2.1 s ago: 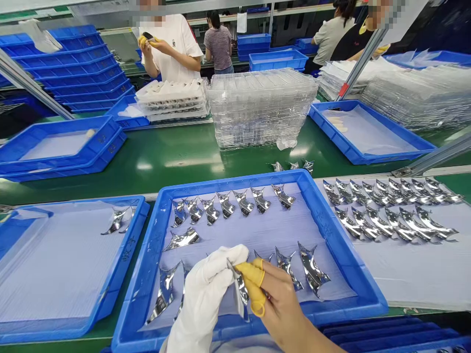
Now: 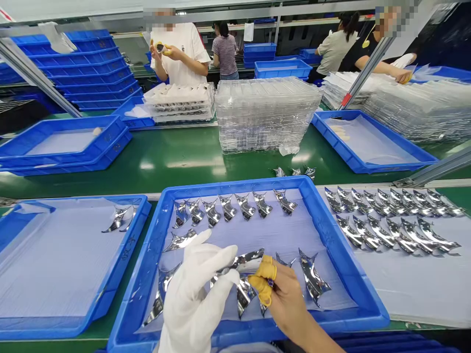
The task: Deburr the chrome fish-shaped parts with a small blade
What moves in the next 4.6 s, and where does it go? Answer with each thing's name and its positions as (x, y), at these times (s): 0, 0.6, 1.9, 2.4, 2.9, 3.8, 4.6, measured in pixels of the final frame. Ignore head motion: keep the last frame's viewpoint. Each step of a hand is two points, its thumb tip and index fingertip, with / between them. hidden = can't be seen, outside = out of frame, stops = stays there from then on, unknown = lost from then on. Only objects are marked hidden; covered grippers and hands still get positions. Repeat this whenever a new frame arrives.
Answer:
chrome fish-shaped part: (239, 265) (238, 276) (239, 277) (236, 288) (237, 273) (235, 285) (232, 275)
small blue-handled blade: hidden (269, 286) (271, 272) (270, 274) (273, 282) (270, 288) (267, 292)
left hand: (230, 269)/(230, 251) (224, 256)/(225, 250) (228, 234)/(223, 231) unknown
right hand: (252, 272)/(253, 294) (247, 286)/(253, 302) (250, 275)/(250, 281) (237, 265)/(250, 281) (247, 277)/(256, 293) (245, 281)/(248, 297) (239, 282)/(244, 308)

